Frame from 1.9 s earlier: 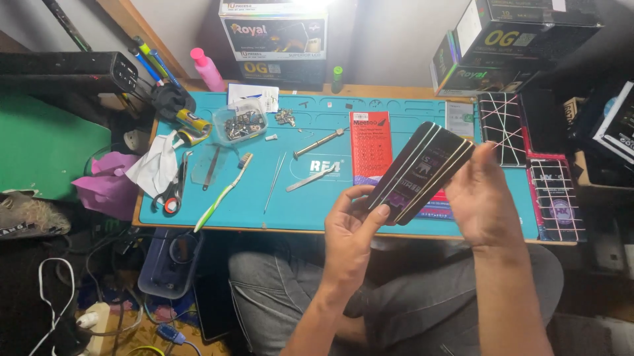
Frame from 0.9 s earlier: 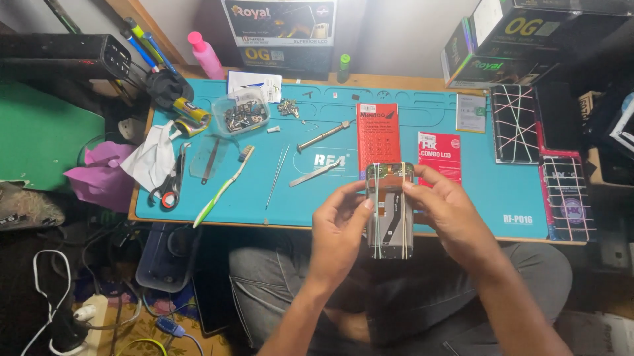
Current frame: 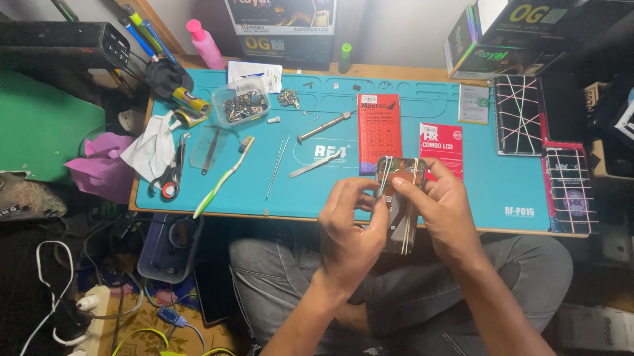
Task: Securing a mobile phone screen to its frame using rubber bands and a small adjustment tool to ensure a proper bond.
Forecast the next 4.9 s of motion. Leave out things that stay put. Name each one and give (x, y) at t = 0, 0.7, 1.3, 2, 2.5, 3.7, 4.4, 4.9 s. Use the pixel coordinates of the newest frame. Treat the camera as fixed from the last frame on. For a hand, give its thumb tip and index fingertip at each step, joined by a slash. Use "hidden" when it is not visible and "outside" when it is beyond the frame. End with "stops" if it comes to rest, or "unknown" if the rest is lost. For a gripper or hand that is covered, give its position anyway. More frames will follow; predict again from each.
left hand: (377, 198)/(378, 186) (377, 195)/(375, 183) (384, 193)/(370, 169) (379, 190)/(382, 176) (389, 196)/(394, 196) (386, 195)/(392, 180) (384, 197)/(372, 170) (385, 200)/(369, 174)
right hand: (392, 182)/(400, 162) (391, 179)/(399, 158) (390, 170)/(399, 149) (395, 169)/(402, 147) (395, 173)/(397, 153) (396, 173)/(398, 151) (395, 174)/(401, 145) (397, 175)/(405, 143)

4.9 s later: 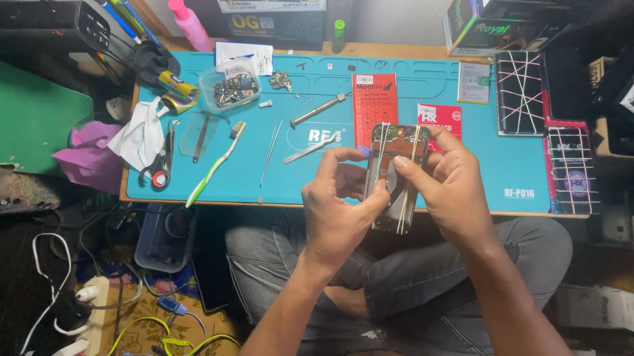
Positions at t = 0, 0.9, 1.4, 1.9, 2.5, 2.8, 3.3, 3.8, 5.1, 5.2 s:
mobile phone with black screen: (396, 178) (400, 177) (393, 179) (396, 174) (398, 167) stops
left hand: (381, 185)/(364, 159) (374, 181)/(368, 167) (369, 182)/(379, 167) (377, 176)/(380, 172) (382, 171)/(386, 166) (381, 171)/(385, 167) (379, 167)/(380, 164) (371, 169)/(379, 160) (369, 170)/(372, 144) (372, 170)/(374, 145)
right hand: (393, 159)/(401, 126) (395, 156)/(401, 125) (388, 161)/(393, 127) (385, 154)/(389, 123) (388, 149)/(391, 118) (391, 150)/(391, 119) (387, 154)/(390, 118) (384, 159)/(386, 117) (383, 140)/(389, 117) (380, 139)/(389, 116)

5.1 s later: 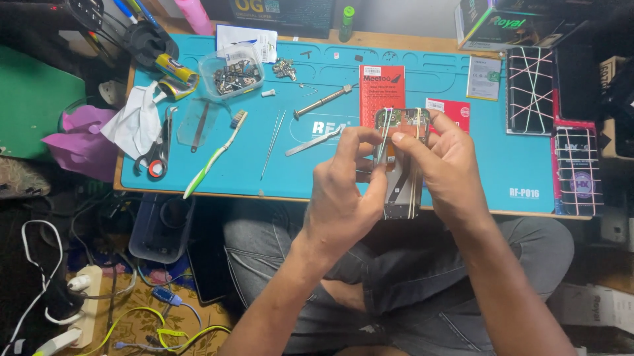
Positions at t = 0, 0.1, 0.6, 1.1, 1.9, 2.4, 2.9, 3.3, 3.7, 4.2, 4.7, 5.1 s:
left hand: (376, 167)/(381, 140) (379, 168)/(383, 142) (380, 147)/(377, 127) (382, 151)/(379, 144) (384, 169)/(382, 145) (383, 169)/(381, 144) (381, 170)/(378, 145) (386, 171)/(379, 143) (387, 173)/(381, 145) (389, 175)/(382, 148) (388, 170)/(373, 146) (392, 174)/(391, 150)
right hand: (391, 136)/(397, 112) (388, 134)/(397, 110) (386, 141)/(399, 110) (384, 148)/(394, 115) (388, 161)/(405, 110) (392, 163)/(406, 109) (388, 163)/(400, 111) (387, 163)/(402, 107) (391, 160)/(406, 113) (392, 147)/(405, 113) (402, 148)/(407, 115) (392, 154)/(396, 128)

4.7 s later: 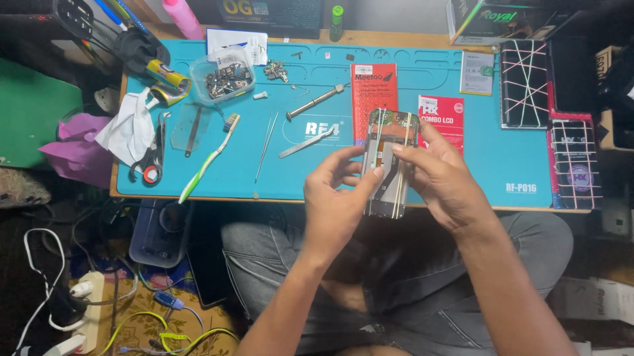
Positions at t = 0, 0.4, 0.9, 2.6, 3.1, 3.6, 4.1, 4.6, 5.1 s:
mobile phone with black screen: (389, 163) (383, 158) (399, 155) hidden hidden hidden (399, 136) (392, 140) (401, 130)
bunch of pale rubber bands: hidden hidden hidden hidden outside outside (268, 129) stops
left hand: (380, 170)/(364, 147) (383, 174)/(381, 150) (390, 201)/(356, 141) outside/(4, 169) outside outside (219, 136)/(219, 129) (262, 137)/(261, 143) (289, 126)/(296, 119)
right hand: (393, 147)/(398, 114) (382, 154)/(388, 127) (418, 160)/(420, 110) unknown

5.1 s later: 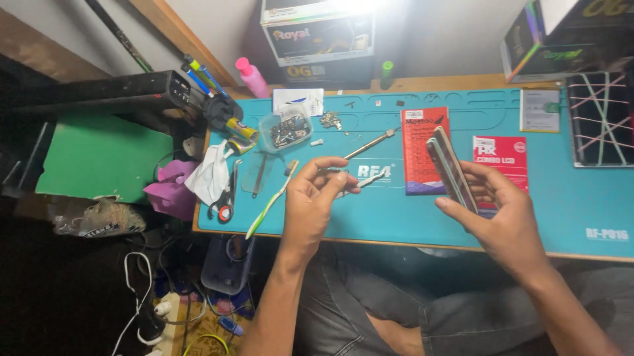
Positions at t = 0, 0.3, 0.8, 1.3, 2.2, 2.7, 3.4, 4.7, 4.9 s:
mobile phone with black screen: (453, 173) (463, 179) (446, 213) (431, 220) (504, 130) (445, 244) (478, 192) (450, 222) (453, 220)
single pinkish rubber band: (339, 182) (352, 196) (408, 203) (437, 223) (479, 199) (419, 200) (471, 203) (428, 220) (434, 217)
left hand: (342, 174)/(348, 167) (371, 191)/(358, 193) (428, 240)/(407, 166) (450, 254)/(434, 180) (410, 276)/(429, 268) (359, 179)/(413, 172) (412, 238)/(427, 240) (416, 218)/(421, 200) (412, 211)/(414, 203)
right hand: (440, 204)/(454, 167) (449, 213)/(468, 163) (446, 247)/(436, 187) (428, 254)/(429, 181) (493, 166)/(508, 129) (455, 280)/(438, 217) (485, 218)/(450, 201) (463, 252)/(442, 190) (469, 252)/(449, 186)

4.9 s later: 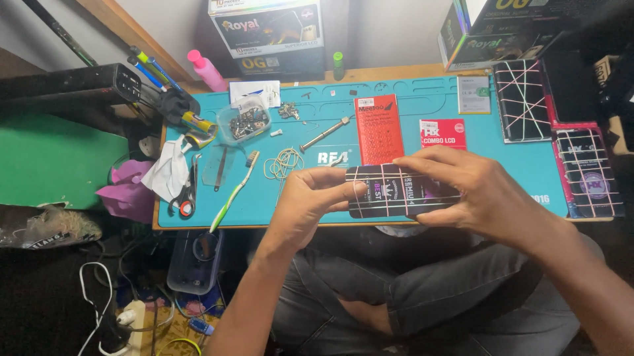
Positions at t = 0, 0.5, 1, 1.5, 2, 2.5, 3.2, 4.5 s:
mobile phone with black screen: (401, 192) (404, 165) (372, 169) (379, 185) (419, 160) (411, 161) (420, 164) (414, 164)
single pinkish rubber band: (384, 191) (392, 161) (372, 152) (389, 188) (419, 177) (411, 184) (422, 166) (421, 167)
left hand: (363, 186)/(366, 179) (371, 191)/(373, 167) (366, 197)/(369, 176) (316, 157)/(328, 174) (258, 159)/(259, 164) (252, 161)/(256, 138) (273, 164)/(255, 150) (289, 166)/(287, 158)
right hand: (418, 221)/(396, 161) (404, 198)/(410, 142) (369, 205)/(411, 143) (383, 218)/(375, 174) (422, 157)/(405, 166) (410, 164)/(398, 157) (411, 184)/(420, 144) (406, 188)/(414, 146)

